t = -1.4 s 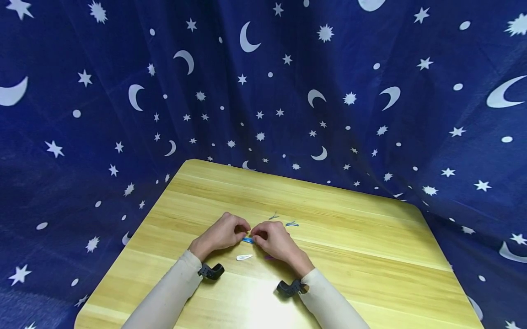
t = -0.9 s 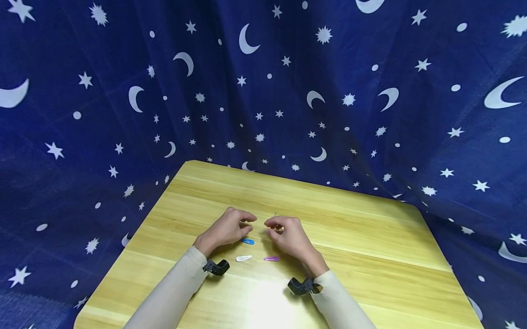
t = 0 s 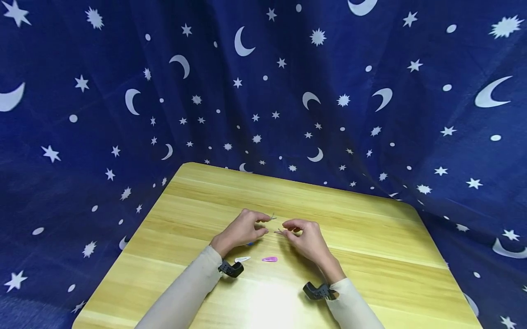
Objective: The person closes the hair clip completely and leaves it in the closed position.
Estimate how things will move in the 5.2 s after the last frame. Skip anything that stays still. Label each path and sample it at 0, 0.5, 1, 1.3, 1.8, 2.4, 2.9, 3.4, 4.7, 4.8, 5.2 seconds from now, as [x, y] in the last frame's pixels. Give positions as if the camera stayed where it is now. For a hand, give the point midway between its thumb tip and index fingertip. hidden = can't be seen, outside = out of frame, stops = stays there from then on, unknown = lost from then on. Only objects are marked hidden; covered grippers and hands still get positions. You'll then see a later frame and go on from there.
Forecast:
left hand: [275, 227] [280, 229] [284, 230] [286, 230] [287, 232] [287, 233] [287, 233] [284, 232] [280, 234] stops

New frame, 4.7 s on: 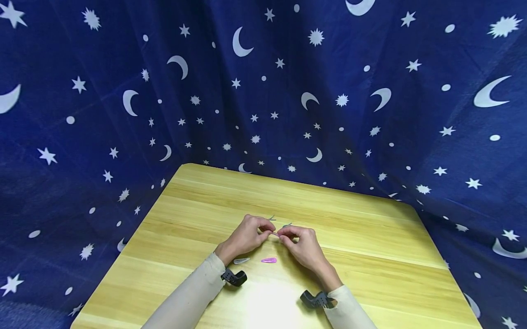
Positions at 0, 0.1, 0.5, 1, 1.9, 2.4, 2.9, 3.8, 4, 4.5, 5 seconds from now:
pink snap hair clip: [275, 235] [275, 235] [276, 236] [276, 236] [276, 235] [275, 235] [271, 241] [269, 247] stops
left hand: [279, 235] [279, 235] [280, 237] [280, 237] [279, 237] [278, 236] [274, 243] [273, 248] [273, 246] [271, 227] [273, 215]
right hand: [284, 239] [284, 239] [285, 240] [285, 239] [284, 239] [283, 239] [281, 245] [278, 252] [278, 251] [285, 230] [283, 216]

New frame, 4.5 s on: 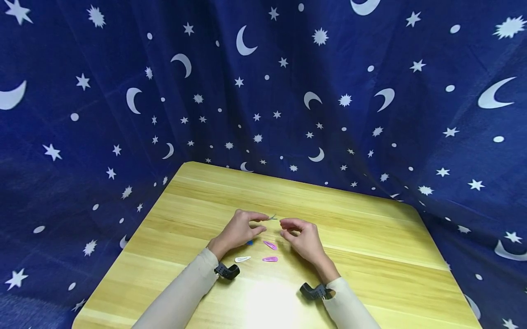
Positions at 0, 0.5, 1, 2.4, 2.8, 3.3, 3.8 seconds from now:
blue snap hair clip: [273, 218] [273, 218] [273, 218] [274, 221] [275, 228] stops
left hand: [273, 226] [275, 215] [275, 216] [276, 220] [276, 229] stops
right hand: [286, 230] [285, 215] [281, 215] [283, 220] [285, 225] [282, 231] [283, 231]

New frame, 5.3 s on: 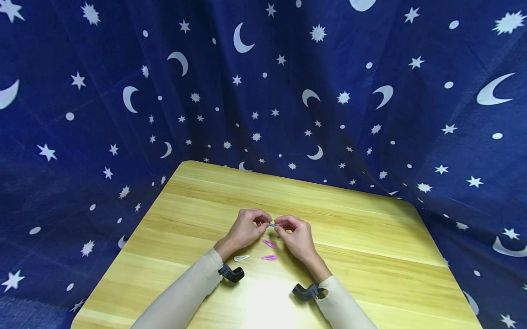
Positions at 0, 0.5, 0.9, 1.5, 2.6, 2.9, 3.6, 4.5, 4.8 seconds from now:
blue snap hair clip: [272, 224] [270, 226] [269, 231] [268, 234] [269, 234] [270, 239] stops
left hand: [275, 225] [273, 226] [272, 231] [272, 234] [273, 233] [273, 231] [281, 222] [291, 223] [292, 224]
right hand: [281, 227] [278, 228] [278, 232] [276, 236] [277, 237] [278, 235] [294, 225] [298, 222] [297, 222]

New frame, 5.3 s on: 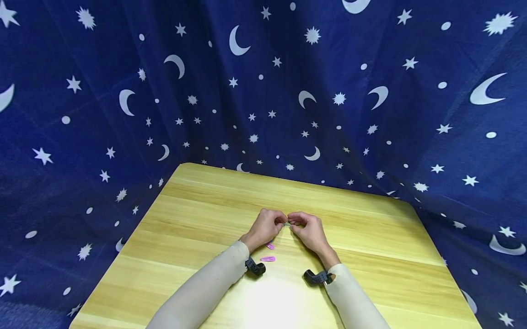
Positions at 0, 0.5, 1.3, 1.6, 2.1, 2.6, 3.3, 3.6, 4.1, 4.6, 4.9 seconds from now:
blue snap hair clip: [287, 224] [287, 224] [284, 225] [282, 226] [279, 227] [277, 229] stops
left hand: [291, 225] [290, 225] [288, 223] [286, 224] [283, 225] [281, 227] [279, 227] stops
right hand: [295, 224] [295, 224] [295, 224] [292, 224] [288, 226] [285, 228] stops

